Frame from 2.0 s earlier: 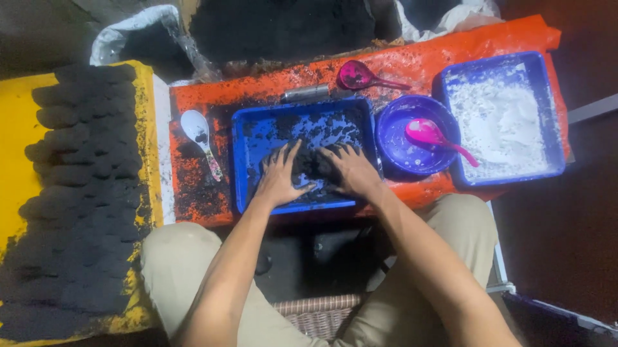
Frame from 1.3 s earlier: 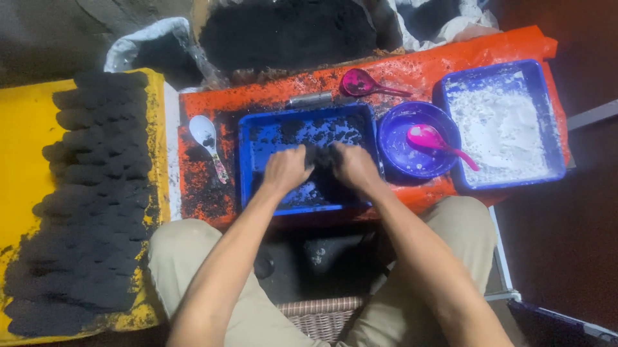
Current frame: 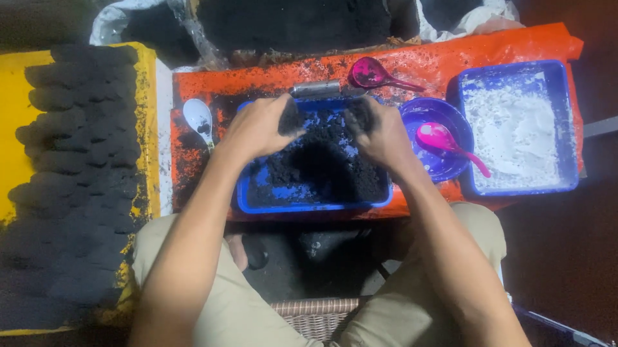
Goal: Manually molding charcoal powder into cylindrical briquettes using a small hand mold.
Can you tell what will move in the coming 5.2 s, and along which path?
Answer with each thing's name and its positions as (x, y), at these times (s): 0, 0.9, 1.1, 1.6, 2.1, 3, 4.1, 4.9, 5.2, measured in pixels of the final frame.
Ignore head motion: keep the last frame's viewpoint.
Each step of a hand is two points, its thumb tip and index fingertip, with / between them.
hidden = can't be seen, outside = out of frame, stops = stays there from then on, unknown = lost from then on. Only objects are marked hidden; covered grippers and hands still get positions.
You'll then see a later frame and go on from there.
left hand: (296, 136)/(292, 107) (302, 134)/(286, 137) (295, 147)/(289, 117) (295, 128)/(288, 120) (287, 120)/(286, 124) (299, 118)/(288, 124) (288, 141)/(286, 139) (320, 192)/(319, 147) (311, 177)/(319, 159)
right hand: (340, 119)/(346, 114) (348, 116)/(347, 117) (357, 122)/(357, 93) (358, 124)/(360, 111) (358, 122)/(357, 102) (354, 122)/(349, 101) (314, 163)/(312, 155) (327, 189)/(321, 134) (333, 172)/(322, 151)

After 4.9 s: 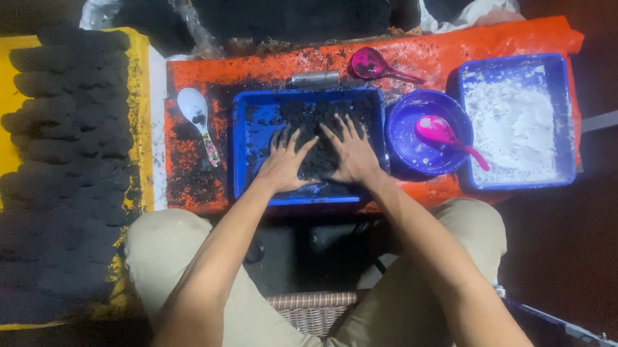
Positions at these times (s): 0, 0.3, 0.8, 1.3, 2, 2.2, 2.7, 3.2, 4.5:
left hand: (319, 183)/(318, 138) (310, 169)/(318, 150) (303, 148)/(306, 138) (284, 141)/(291, 120) (277, 119)/(281, 105) (285, 109)/(281, 104) (278, 121)/(290, 96) (297, 100)/(286, 112) (304, 101)/(290, 116)
right hand: (326, 181)/(320, 125) (332, 164)/(321, 143) (330, 144)/(332, 112) (345, 126)/(340, 110) (351, 109)/(350, 96) (350, 102)/(358, 97) (356, 101)/(354, 83) (357, 89)/(359, 99) (344, 115)/(346, 113)

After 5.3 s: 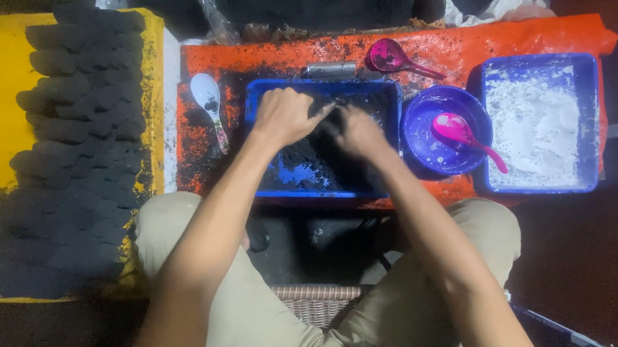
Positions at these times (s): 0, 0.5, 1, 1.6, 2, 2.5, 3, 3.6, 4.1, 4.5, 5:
damp black charcoal mixture: (326, 145) (331, 146) (328, 144) (333, 141) (335, 137) (341, 131) (347, 135) (340, 138) (347, 137) (345, 138) (341, 139)
left hand: (327, 110)/(304, 116) (329, 196)/(329, 143) (320, 167)/(318, 130) (313, 144)/(308, 144) (312, 142)/(322, 127) (320, 157)/(329, 151) (325, 169)/(334, 153) (336, 183)/(329, 128) (321, 153)/(326, 134) (331, 118)/(313, 131) (301, 132)/(306, 113)
right hand: (339, 140)/(342, 110) (348, 168)/(348, 133) (340, 186)/(340, 122) (339, 155)/(344, 137) (342, 135)/(340, 107) (323, 123)/(338, 94) (339, 115)/(343, 94) (360, 106)/(362, 93) (373, 97)/(370, 89) (370, 98)/(368, 91) (366, 105)/(368, 97)

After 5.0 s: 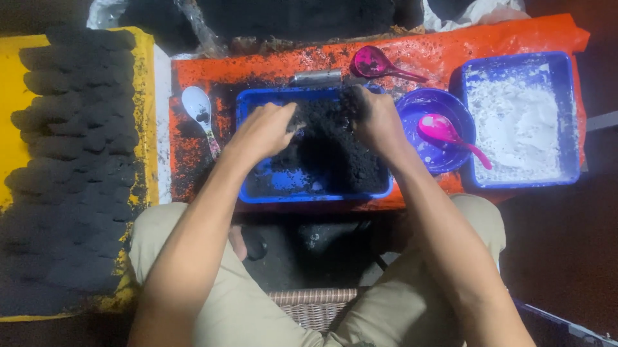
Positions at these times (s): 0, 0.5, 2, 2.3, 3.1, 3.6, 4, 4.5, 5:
damp black charcoal mixture: (328, 145) (326, 146) (315, 141) (311, 141) (322, 143) (320, 139) (321, 143) stops
left hand: (290, 140)/(294, 121) (291, 140)/(297, 112) (289, 113)/(299, 100) (287, 111)/(291, 104) (295, 116)/(292, 114) (285, 118)/(298, 97) (314, 99)/(291, 121) (286, 123)/(291, 93) (321, 98)/(285, 122)
right hand: (351, 112)/(352, 104) (354, 108)/(350, 77) (324, 163)/(327, 115) (317, 161)/(309, 136) (341, 118)/(333, 108) (343, 107)/(336, 86) (340, 108)/(340, 93) (345, 107)/(348, 112) (343, 119)/(344, 110)

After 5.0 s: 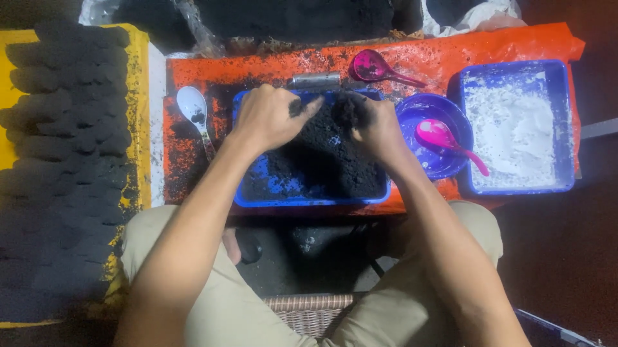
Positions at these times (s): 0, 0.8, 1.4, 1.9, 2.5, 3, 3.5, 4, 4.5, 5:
left hand: (321, 101)/(283, 125) (306, 154)/(291, 118) (320, 169)/(325, 142) (316, 144)/(309, 144) (293, 125)/(293, 116) (296, 122)/(296, 108) (299, 103)/(294, 121) (305, 100)/(298, 120) (294, 117)/(292, 116) (293, 128)/(293, 97)
right hand: (343, 123)/(344, 113) (341, 129)/(344, 124) (339, 192)/(337, 124) (334, 158)/(335, 144) (341, 130)/(346, 118) (347, 115)/(358, 107) (359, 111)/(356, 105) (357, 103)/(361, 110) (364, 118)/(365, 100) (361, 122)/(361, 111)

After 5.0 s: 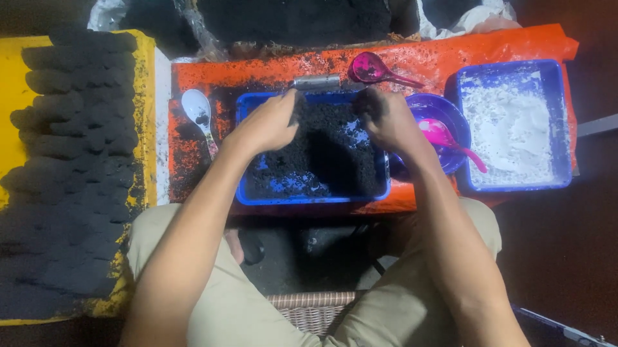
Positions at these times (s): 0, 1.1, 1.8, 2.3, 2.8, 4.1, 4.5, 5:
damp black charcoal mixture: (321, 149) (312, 149) (320, 161) (313, 137) (314, 149) (324, 140) stops
left hand: (295, 125)/(294, 96) (288, 121)/(290, 116) (310, 193)/(288, 137) (317, 159)/(307, 114) (309, 149)/(310, 133) (294, 132)/(296, 114) (304, 114)/(301, 106) (299, 116)/(295, 103)
right hand: (360, 119)/(359, 109) (327, 164)/(315, 143) (349, 195)/(354, 133) (321, 175)/(325, 112) (325, 166)/(315, 134) (345, 116)/(342, 98) (343, 96)/(346, 80) (343, 108)/(348, 98)

